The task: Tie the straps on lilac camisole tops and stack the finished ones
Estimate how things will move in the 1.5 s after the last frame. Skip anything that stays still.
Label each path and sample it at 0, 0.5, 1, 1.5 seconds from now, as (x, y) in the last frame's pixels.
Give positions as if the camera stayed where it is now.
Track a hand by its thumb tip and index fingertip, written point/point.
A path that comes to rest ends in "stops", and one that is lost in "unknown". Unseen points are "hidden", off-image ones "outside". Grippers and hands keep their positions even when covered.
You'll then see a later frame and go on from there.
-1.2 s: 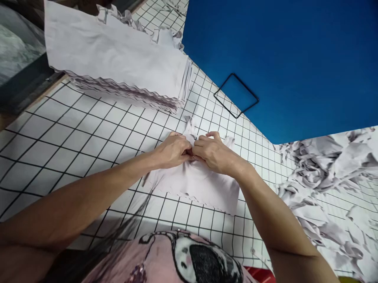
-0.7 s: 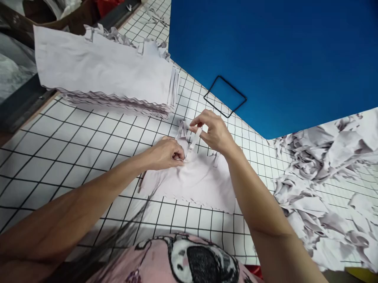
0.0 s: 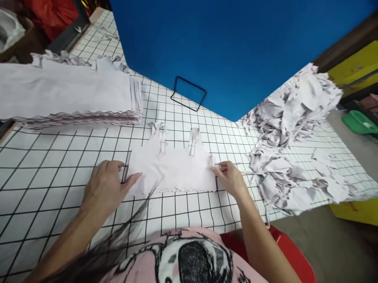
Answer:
lilac camisole top: (172, 168) (177, 174) (117, 125) (34, 53)
left hand: (138, 170)/(124, 165) (146, 174)/(137, 160) (3, 100)/(15, 81) outside
right hand: (211, 164)/(218, 163) (205, 176)/(212, 177) unknown

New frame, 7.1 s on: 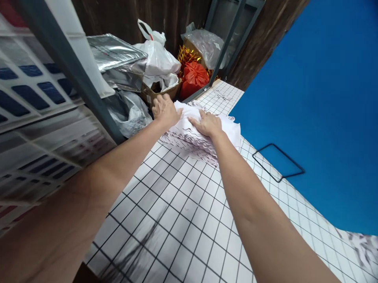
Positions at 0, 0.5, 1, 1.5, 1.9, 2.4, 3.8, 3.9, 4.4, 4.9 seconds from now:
lilac camisole top: (192, 123) (200, 125) (201, 121) stops
lilac camisole top: hidden hidden hidden hidden outside (226, 239) outside (261, 282) outside (231, 278)
left hand: (185, 108)/(174, 98) (199, 114)/(195, 108) unknown
right hand: (189, 117)/(200, 110) (205, 116)/(208, 119) (259, 197)/(265, 182) outside outside outside outside/(298, 262) (262, 264)/(261, 242) outside outside

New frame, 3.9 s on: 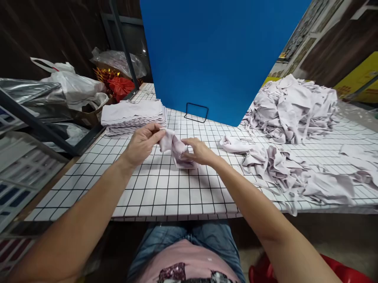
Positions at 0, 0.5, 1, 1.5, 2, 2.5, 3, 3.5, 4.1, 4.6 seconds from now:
lilac camisole top: (177, 149) (176, 170) (176, 166) (181, 153) (185, 156) (183, 178) (184, 183) (191, 181) (193, 186) (194, 183)
left hand: (165, 131)/(165, 133) (154, 168)/(154, 168) (192, 178)/(189, 172) (153, 125)/(154, 124) (149, 153)/(146, 147) (147, 177)/(151, 169) (164, 173)/(161, 172) (158, 191)/(159, 189) (170, 180)/(161, 182) (173, 175)/(169, 175)
right hand: (186, 150)/(184, 143) (207, 164)/(207, 163) (197, 165)/(200, 169) (223, 168)/(216, 162) (231, 144)/(230, 138) (220, 175)/(221, 171) (209, 165)/(213, 168) (231, 169)/(224, 168) (218, 169)/(220, 170) (222, 166)/(220, 163)

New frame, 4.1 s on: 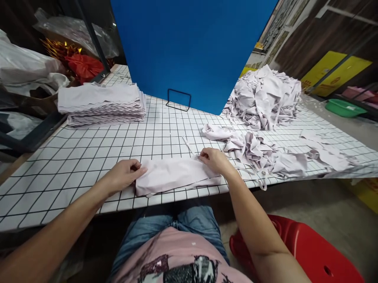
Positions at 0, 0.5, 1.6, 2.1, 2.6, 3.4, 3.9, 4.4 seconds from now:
lilac camisole top: (176, 175) (177, 172) (178, 171) (180, 166) (169, 120) (191, 125) (167, 41) (169, 167)
left hand: (151, 170)/(141, 174) (154, 165)/(150, 166) (152, 158)/(144, 164) (167, 142)/(162, 147) (200, 163)/(202, 166) unknown
right hand: (201, 156)/(202, 157) (204, 153)/(203, 151) (206, 152)/(205, 153) (188, 146)/(187, 138) (177, 61)/(187, 67) (211, 78)/(215, 85) (230, 39)/(231, 36) (206, 173)/(209, 181)

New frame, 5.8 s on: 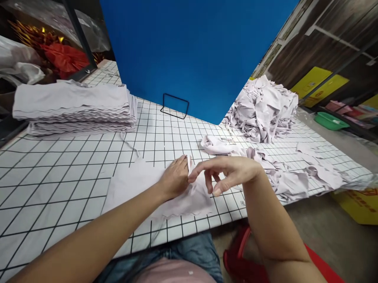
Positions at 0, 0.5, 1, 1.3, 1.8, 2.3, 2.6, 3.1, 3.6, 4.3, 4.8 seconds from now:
left hand: (191, 173)/(193, 161) (194, 174)/(192, 162) (193, 174)/(193, 162) (193, 175)/(192, 162) (194, 173)/(195, 164) (187, 157)/(188, 154) (188, 156)/(189, 157) (184, 168)/(183, 171) (181, 167)/(181, 171) (182, 176)/(179, 177) (179, 177)/(177, 181)
right hand: (212, 189)/(193, 176) (189, 163)/(197, 165) (192, 168)/(195, 167) (201, 179)/(199, 176) (205, 163)/(197, 160) (188, 148)/(182, 142) (188, 148)/(183, 140) (189, 152)/(185, 148) (185, 164)/(186, 166) (184, 171)/(185, 173) (181, 173)/(182, 175)

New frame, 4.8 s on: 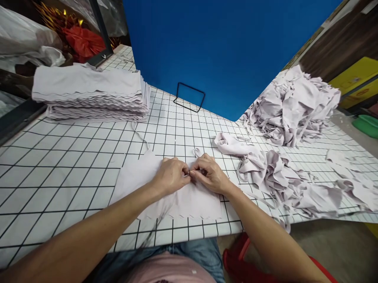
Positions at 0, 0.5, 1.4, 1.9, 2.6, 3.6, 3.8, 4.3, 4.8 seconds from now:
left hand: (188, 176)/(186, 180) (191, 176)/(189, 180) (189, 177)/(188, 179) (189, 177)/(188, 178) (189, 176)/(189, 179) (196, 176)/(199, 159) (198, 180)/(200, 162) (201, 181)/(202, 161) (151, 173)/(161, 159)
right hand: (192, 172)/(193, 174) (193, 173)/(195, 176) (193, 173)/(194, 175) (193, 173)/(194, 176) (195, 173)/(196, 177) (194, 138)/(203, 140) (194, 141)/(204, 140) (197, 137)/(201, 139) (149, 146)/(149, 144)

